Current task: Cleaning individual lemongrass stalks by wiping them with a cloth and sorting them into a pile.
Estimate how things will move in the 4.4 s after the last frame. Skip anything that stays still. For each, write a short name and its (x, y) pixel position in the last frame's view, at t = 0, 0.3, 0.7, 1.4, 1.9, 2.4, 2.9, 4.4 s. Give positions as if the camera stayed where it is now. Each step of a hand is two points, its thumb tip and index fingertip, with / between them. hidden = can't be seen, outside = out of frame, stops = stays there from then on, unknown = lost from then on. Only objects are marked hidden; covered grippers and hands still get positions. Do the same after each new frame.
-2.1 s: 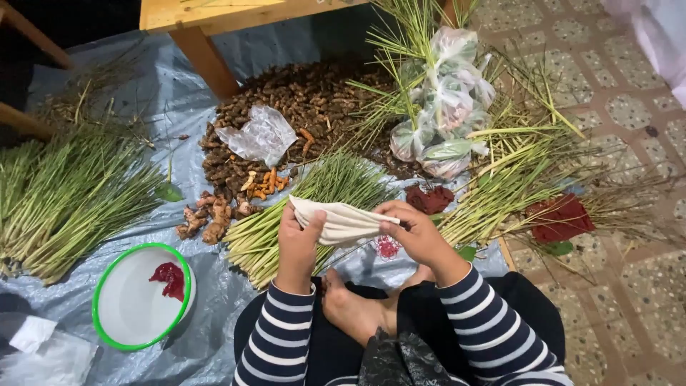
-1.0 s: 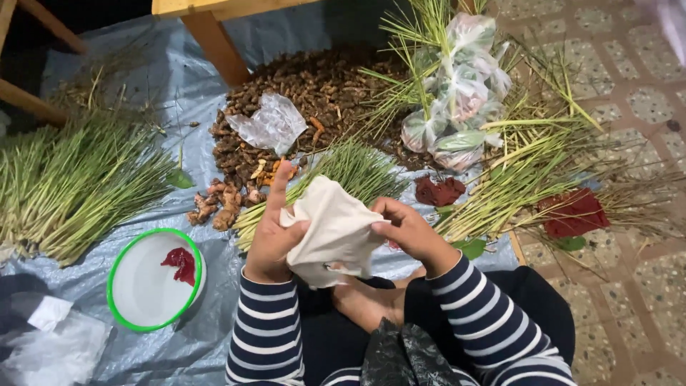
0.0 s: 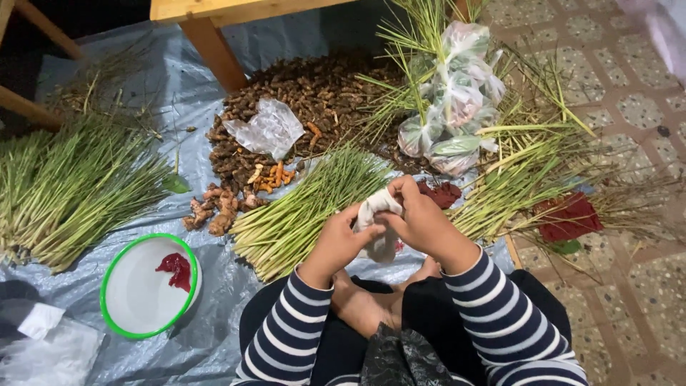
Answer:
white cloth: (378, 218) (355, 202) (405, 221) (514, 213) (498, 208) (516, 213) (506, 213) (390, 232)
few lemongrass stalks: hidden hidden hidden hidden hidden hidden (469, 200) (295, 148)
left hand: (382, 234)/(374, 208) (353, 203)/(353, 189) (420, 261)/(426, 238) (315, 228)/(315, 214) (328, 218)/(328, 217) (415, 229)/(414, 227) (418, 237)/(414, 232) (369, 231)/(366, 229)
right hand: (381, 218)/(389, 194) (408, 209)/(415, 189) (442, 220)/(424, 208) (529, 212)/(507, 202) (527, 206)/(510, 196) (541, 218)/(530, 209) (542, 219)/(533, 208) (382, 237)/(382, 235)

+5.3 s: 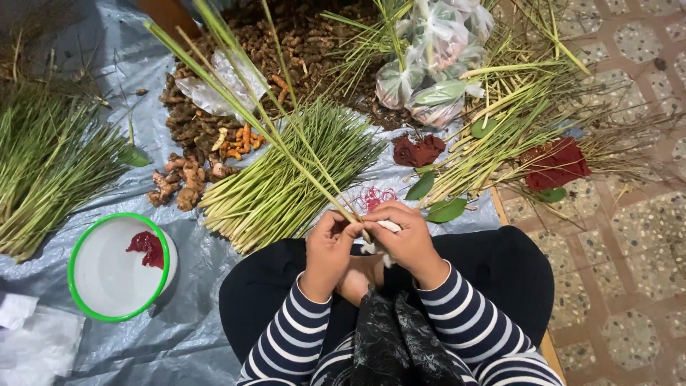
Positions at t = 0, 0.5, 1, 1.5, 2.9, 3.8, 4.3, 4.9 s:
white cloth: (381, 235) (384, 234) (380, 231) (397, 238) (395, 203) (354, 203) (369, 202) (357, 208)
few lemongrass stalks: (273, 139) (268, 140) (282, 139) (225, 159) (276, 133) (315, 111) (335, 102) (391, 100)
left hand: (362, 224)/(356, 225) (353, 217)/(348, 215) (351, 216)/(347, 216) (305, 200)/(304, 198) (340, 211)/(344, 189) (342, 215)/(340, 198) (344, 223)/(341, 202) (357, 228)/(350, 210)
right hand: (363, 227)/(364, 220) (367, 219)/(363, 219) (373, 223)/(370, 237) (410, 227)/(409, 228) (395, 204)/(398, 190) (347, 220)/(352, 196) (385, 193)/(379, 190) (358, 202)/(356, 198)

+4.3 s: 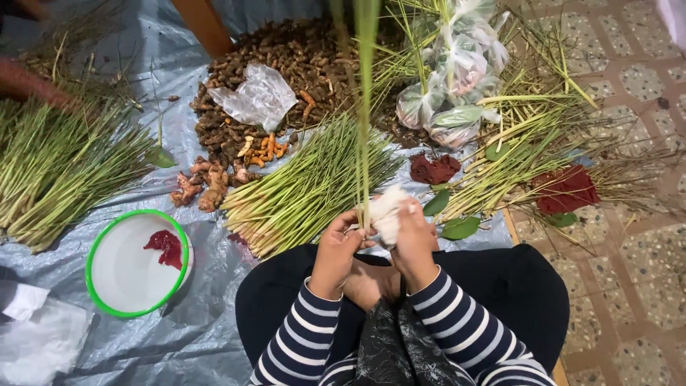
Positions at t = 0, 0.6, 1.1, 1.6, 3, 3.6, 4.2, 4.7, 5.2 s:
white cloth: (388, 213) (377, 218) (411, 178) (376, 223) (381, 240) (428, 215) (396, 253) (395, 254) (409, 226)
few lemongrass stalks: (363, 118) (416, 120) (422, 167) (402, 130) (407, 132) (376, 143) (354, 143) (376, 146) (375, 143)
left hand: (363, 232)/(361, 212) (374, 238)/(368, 221) (370, 269)/(370, 247) (372, 256)/(366, 236) (376, 267)/(373, 249) (380, 264)/(371, 247) (380, 259)/(374, 243) (382, 263)/(379, 241) (374, 256)/(379, 238)
right hand: (404, 206)/(398, 202) (378, 212)/(376, 209) (446, 163)/(431, 160) (389, 250)/(385, 230) (378, 235)/(378, 229) (461, 201)/(436, 192) (387, 230)/(384, 228) (381, 235)/(384, 233) (437, 199)/(410, 203)

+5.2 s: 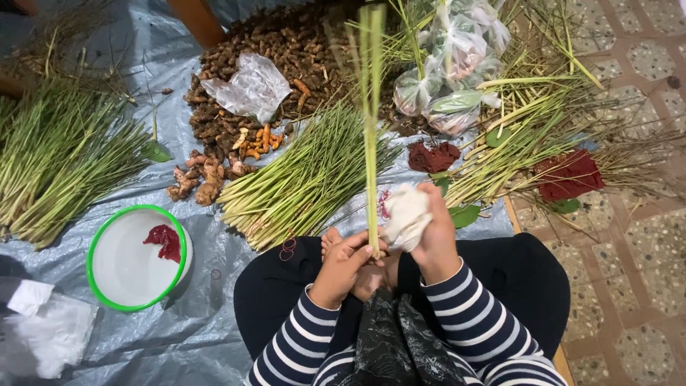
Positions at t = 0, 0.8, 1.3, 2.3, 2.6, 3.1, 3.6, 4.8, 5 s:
white cloth: (405, 217) (390, 213) (368, 223) (359, 230) (397, 217) (375, 225) (399, 214) (495, 194) (467, 209)
few lemongrass stalks: (371, 131) (419, 154) (290, 137) (258, 168) (270, 173) (411, 142) (417, 182) (312, 171) (266, 134)
left hand: (371, 247)/(376, 228) (373, 267)/(382, 250) (360, 238)/(359, 219) (345, 223)/(352, 228) (323, 221)/(336, 227) (371, 256)/(367, 244) (372, 271)/(376, 275) (305, 251)/(317, 244) (276, 217)/(275, 209)
right hand: (434, 189)/(406, 193) (414, 189)/(398, 191) (363, 235)/(364, 214) (363, 230)/(360, 235) (410, 198)/(396, 199) (385, 213)/(376, 205) (409, 201)/(396, 194) (523, 187)/(504, 170) (499, 194)/(476, 184)

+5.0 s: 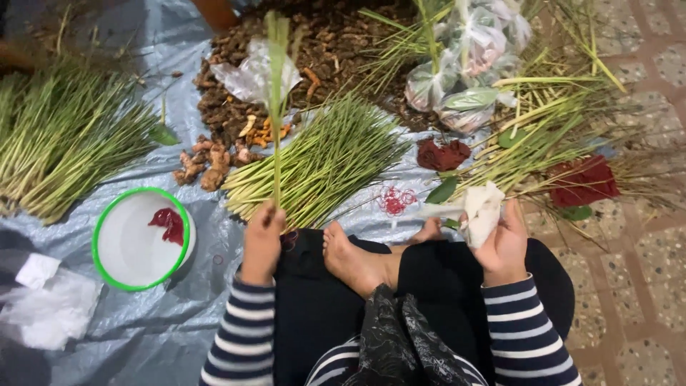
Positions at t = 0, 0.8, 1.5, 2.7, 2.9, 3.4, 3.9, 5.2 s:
white cloth: (480, 211) (384, 275) (394, 283) stops
few lemongrass stalks: (277, 123) (306, 147) hidden hidden hidden hidden hidden hidden
left hand: (283, 209)/(282, 200) (275, 179)/(275, 164) (266, 224)/(264, 216) (259, 214)/(257, 213) (258, 202)/(257, 201) (214, 228)/(208, 226) (225, 262)/(221, 265) (359, 197)/(357, 189)
right hand: (515, 197)/(491, 185) (394, 294)/(388, 278) (305, 193)/(311, 189) (283, 209)/(283, 208) (277, 194)/(277, 198) (280, 177)/(280, 188) (302, 217)/(307, 218) (359, 182)/(359, 186)

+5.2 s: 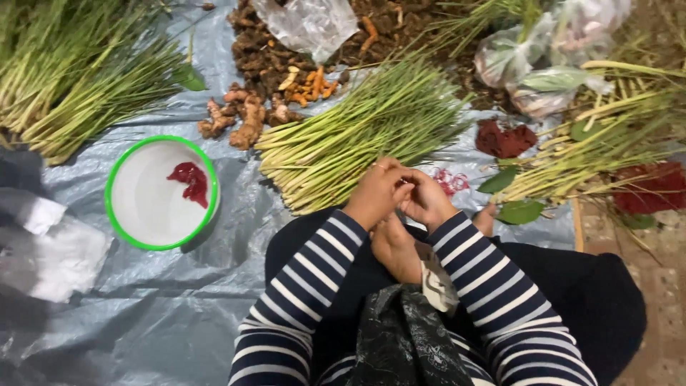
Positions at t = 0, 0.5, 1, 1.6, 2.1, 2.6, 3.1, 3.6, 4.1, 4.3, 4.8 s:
left hand: (407, 186)/(405, 176) (309, 201)/(311, 199) (334, 239)/(339, 225) (330, 230)/(340, 220) (333, 231)/(343, 222) (334, 232)/(346, 221) (333, 232)/(346, 220) (334, 233)/(346, 221) (325, 233)/(338, 233) (305, 240)/(318, 237) (253, 303)/(248, 291)
right hand: (406, 167)/(405, 172) (442, 182)/(449, 170) (339, 203)/(332, 198) (332, 211)/(334, 209) (346, 204)/(341, 201) (429, 185)/(434, 179) (353, 182)/(364, 176) (370, 170)/(374, 170) (389, 201)/(387, 195) (360, 214)/(356, 204) (354, 204)/(350, 197)

